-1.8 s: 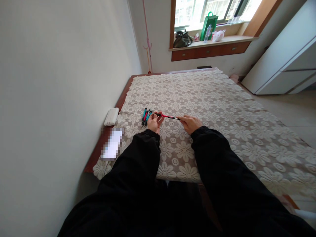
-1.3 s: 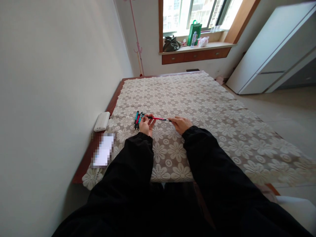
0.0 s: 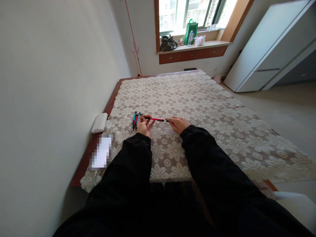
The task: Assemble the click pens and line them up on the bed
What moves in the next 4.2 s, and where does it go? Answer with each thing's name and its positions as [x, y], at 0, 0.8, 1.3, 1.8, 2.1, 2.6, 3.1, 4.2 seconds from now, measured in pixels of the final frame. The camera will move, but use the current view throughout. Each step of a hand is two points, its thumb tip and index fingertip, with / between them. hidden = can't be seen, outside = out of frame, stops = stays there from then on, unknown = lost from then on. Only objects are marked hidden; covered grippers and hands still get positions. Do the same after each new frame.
red click pen: [167, 120] [167, 121] [167, 120] [165, 121] [171, 132] [173, 130] stops
right hand: [169, 122]/[165, 119] [170, 122]/[165, 119] [169, 122]/[164, 118] [165, 123]/[164, 119] [163, 124]/[161, 123] [161, 128]/[161, 124] [161, 128]/[163, 125] [162, 127]/[164, 126]

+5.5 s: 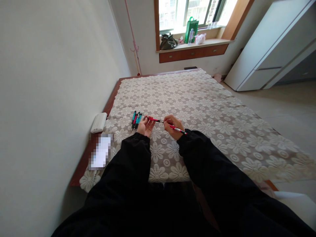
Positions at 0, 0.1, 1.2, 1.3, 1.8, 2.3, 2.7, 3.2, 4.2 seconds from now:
red click pen: [153, 119] [154, 118] [155, 118] [155, 118] [155, 117] [154, 116] [152, 125] [163, 128] [159, 124]
red click pen: [175, 128] [173, 126] [174, 126] [174, 123] [173, 125] [172, 125] [164, 126] [163, 129] [166, 121]
left hand: [147, 118]/[147, 116] [147, 117]/[147, 116] [147, 114]/[151, 116] [147, 113]/[151, 115] [146, 112]/[148, 113] [148, 112]/[147, 114] [148, 113]/[150, 114] [160, 117]/[157, 118] [156, 115]/[155, 114]

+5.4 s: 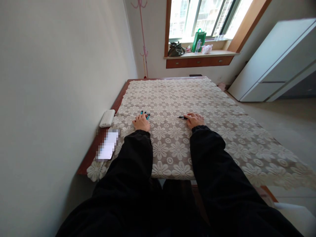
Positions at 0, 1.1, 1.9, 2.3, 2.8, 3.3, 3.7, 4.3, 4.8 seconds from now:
left hand: [148, 121]/[148, 116] [144, 129]/[143, 122] [114, 141]/[106, 133] [112, 140]/[107, 132] [156, 130]/[156, 124] [164, 123]/[165, 123] [166, 127]/[166, 125] [164, 126]/[162, 131] [166, 127]/[166, 128]
right hand: [187, 120]/[184, 115] [173, 125]/[171, 124] [173, 126]/[171, 124] [172, 127]/[171, 125] [173, 124]/[171, 123] [172, 123]/[174, 126] [170, 127]/[170, 127] stops

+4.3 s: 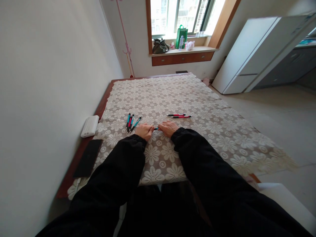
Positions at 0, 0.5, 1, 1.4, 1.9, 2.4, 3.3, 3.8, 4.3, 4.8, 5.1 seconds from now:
teal click pen: [157, 128] [158, 128] [157, 127] [157, 126] [157, 127] [157, 127] [163, 125] [161, 128] [163, 127] stops
left hand: [154, 128]/[152, 133] [156, 129]/[156, 129] [155, 126]/[155, 131] [156, 126]/[156, 126] [157, 128]/[156, 126] [156, 126]/[155, 129] [153, 126]/[155, 126] stops
right hand: [158, 129]/[160, 129] [158, 129]/[160, 129] [157, 129]/[159, 128] [158, 127]/[159, 128] [158, 129]/[157, 127] [160, 129]/[158, 128] [162, 125]/[161, 125] [160, 129]/[159, 129] [161, 129]/[160, 127] [166, 122]/[165, 124] [167, 123]/[166, 124]

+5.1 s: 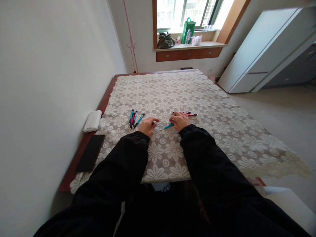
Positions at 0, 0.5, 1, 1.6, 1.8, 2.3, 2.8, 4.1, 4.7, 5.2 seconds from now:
left hand: [155, 125]/[159, 122] [159, 127]/[159, 127] [158, 125]/[159, 126] [151, 127]/[158, 126] [153, 125]/[158, 124] [152, 126]/[157, 124] [153, 128]/[158, 125] [158, 129]/[159, 128] stops
right hand: [171, 120]/[170, 122] [169, 122]/[168, 124] [172, 121]/[170, 121] [167, 128]/[165, 128] [167, 129]/[165, 128] [165, 129]/[164, 129] [164, 128]/[163, 128] [163, 130]/[160, 129] [163, 131]/[161, 129] [165, 131]/[163, 130]

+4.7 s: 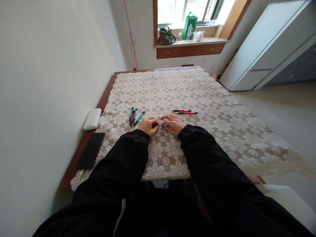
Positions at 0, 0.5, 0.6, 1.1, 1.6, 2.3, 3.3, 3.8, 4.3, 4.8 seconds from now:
right hand: [163, 129]/[161, 127] [165, 129]/[163, 128] [165, 130]/[163, 128] [167, 121]/[164, 121] [169, 120]/[167, 121] [168, 119]/[167, 120] [163, 130]/[162, 128] stops

